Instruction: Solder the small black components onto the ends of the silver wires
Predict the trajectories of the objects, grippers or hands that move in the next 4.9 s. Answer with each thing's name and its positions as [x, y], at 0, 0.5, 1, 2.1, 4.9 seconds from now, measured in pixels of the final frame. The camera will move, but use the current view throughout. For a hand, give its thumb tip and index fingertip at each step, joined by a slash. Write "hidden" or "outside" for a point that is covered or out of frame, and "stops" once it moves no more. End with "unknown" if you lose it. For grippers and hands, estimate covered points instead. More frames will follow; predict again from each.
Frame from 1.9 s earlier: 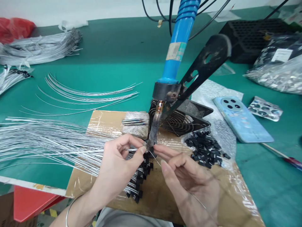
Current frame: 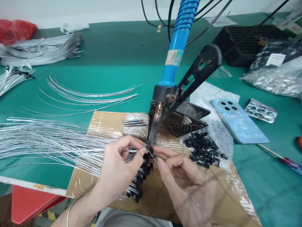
left hand: [145, 150]/[144, 156] [145, 150]/[144, 155] [145, 150]/[145, 156] [144, 151]/[146, 157] [88, 142]/[87, 147]

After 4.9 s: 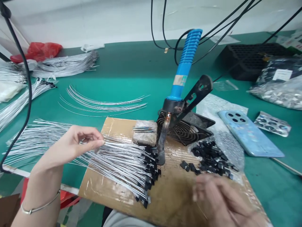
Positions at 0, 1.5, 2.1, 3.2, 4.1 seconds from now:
thin solder wire: hidden [184, 198] [184, 190] [185, 191] [187, 186]
left hand: [104, 143]/[102, 147] [151, 174]/[147, 185] [152, 169]/[150, 176] [153, 169]/[150, 177] [153, 172]/[152, 181]

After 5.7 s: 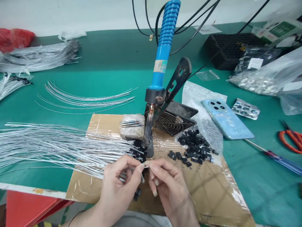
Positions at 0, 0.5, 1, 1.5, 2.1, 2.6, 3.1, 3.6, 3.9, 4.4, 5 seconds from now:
thin solder wire: [172, 178] [174, 177] [175, 181] [173, 179] [175, 182] [174, 178] [174, 179] [175, 183] [175, 181] [197, 177] [192, 176]
silver wire: [75, 163] [74, 166] [75, 170] [75, 171] [75, 171] [75, 166] stops
small black component: [171, 154] [171, 154] [171, 154] [171, 154] [171, 154] [171, 154] [171, 154] [171, 154] [171, 154] [170, 156] [166, 159]
left hand: [140, 165]/[142, 173] [140, 161]/[140, 170] [142, 162]/[141, 173] [140, 160]/[140, 169] [139, 162]/[141, 172] [140, 166]/[141, 176] [140, 164]/[141, 173] [140, 164]/[142, 171] [139, 162]/[141, 170] [140, 161]/[141, 166] [141, 163]/[141, 169]
right hand: [152, 164]/[147, 169] [154, 162]/[147, 159] [150, 163]/[146, 161] [153, 162]/[147, 156] [148, 166]/[145, 165] [151, 167]/[149, 171] [151, 165]/[147, 168] [152, 166]/[147, 167] [167, 163]/[150, 164] [170, 152]/[173, 155] [166, 162]/[167, 157]

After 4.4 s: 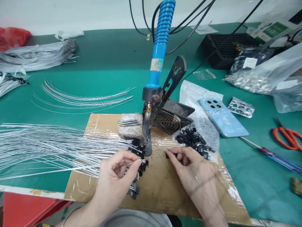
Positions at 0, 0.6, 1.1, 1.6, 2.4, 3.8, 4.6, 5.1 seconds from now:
thin solder wire: [194, 175] [189, 174] [179, 181] [168, 201] [173, 202] [161, 200] [174, 198] [178, 188]
silver wire: [74, 169] [74, 168] [74, 166] [70, 166] [69, 166] [66, 166] [67, 165] [70, 169]
small black component: [168, 154] [163, 158] [150, 162] hidden hidden hidden hidden hidden
left hand: [138, 160]/[140, 165] [139, 161]/[139, 168] [139, 162]/[139, 166] [133, 157]/[131, 161] [132, 157]/[130, 161] [128, 159]/[126, 162] [126, 158]/[123, 163] [130, 166]/[127, 172]
right hand: [168, 151]/[171, 153] [163, 160]/[164, 155] [154, 158]/[152, 163] [147, 178]/[143, 176] [154, 177]/[149, 173] [146, 180]/[142, 171] [153, 176]/[148, 173] [180, 180]/[158, 174]

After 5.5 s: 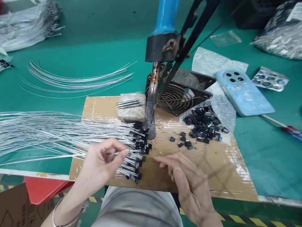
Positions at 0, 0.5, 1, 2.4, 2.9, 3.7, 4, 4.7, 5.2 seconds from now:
thin solder wire: [182, 177] [171, 186] [170, 184] [176, 182] [178, 185] [194, 174] [182, 171] [180, 171] [173, 157]
silver wire: [62, 156] [58, 159] [56, 167] [62, 159] [63, 156] [68, 153] [70, 153] [70, 153] [69, 148]
small black component: hidden hidden hidden [151, 157] [152, 156] [161, 152] [148, 151] [147, 150] [144, 143]
left hand: [127, 151]/[125, 156] [125, 152]/[123, 158] [119, 178]/[113, 189] [134, 155]/[129, 161] [134, 153]/[132, 159] [139, 149]/[137, 155] [142, 150]/[141, 157] [143, 150]/[142, 157] [141, 143]/[139, 150]
right hand: [174, 167]/[157, 161] [153, 161]/[147, 155] [151, 160]/[146, 153] [153, 157]/[151, 152] [154, 158]/[151, 154] [163, 153]/[161, 150] [150, 150]/[147, 147] [154, 149]/[148, 146] [176, 149]/[172, 161]

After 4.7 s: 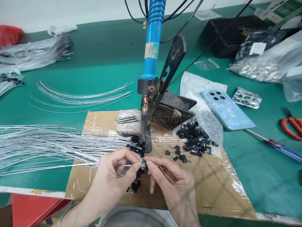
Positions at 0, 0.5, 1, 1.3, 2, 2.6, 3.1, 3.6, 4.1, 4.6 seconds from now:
thin solder wire: [175, 185] [168, 171] [171, 180] [171, 173] [172, 171] [171, 172] [170, 174] [168, 175] stops
silver wire: [74, 166] [73, 161] [72, 158] [72, 155] [72, 155] [72, 153] stops
small black component: [144, 163] [142, 157] [142, 151] [141, 147] [141, 143] stops
left hand: [140, 164]/[140, 171] [139, 157]/[137, 163] [138, 151]/[138, 157] [138, 146]/[138, 152] [138, 143]/[138, 148] [137, 143]/[137, 148] [137, 143]/[138, 149] [138, 144]/[139, 150] stops
right hand: [150, 163]/[146, 159] [171, 163]/[169, 175] [152, 162]/[155, 171] [153, 155]/[157, 166] [153, 150]/[157, 161] [152, 151]/[157, 162] [152, 154]/[155, 164] stops

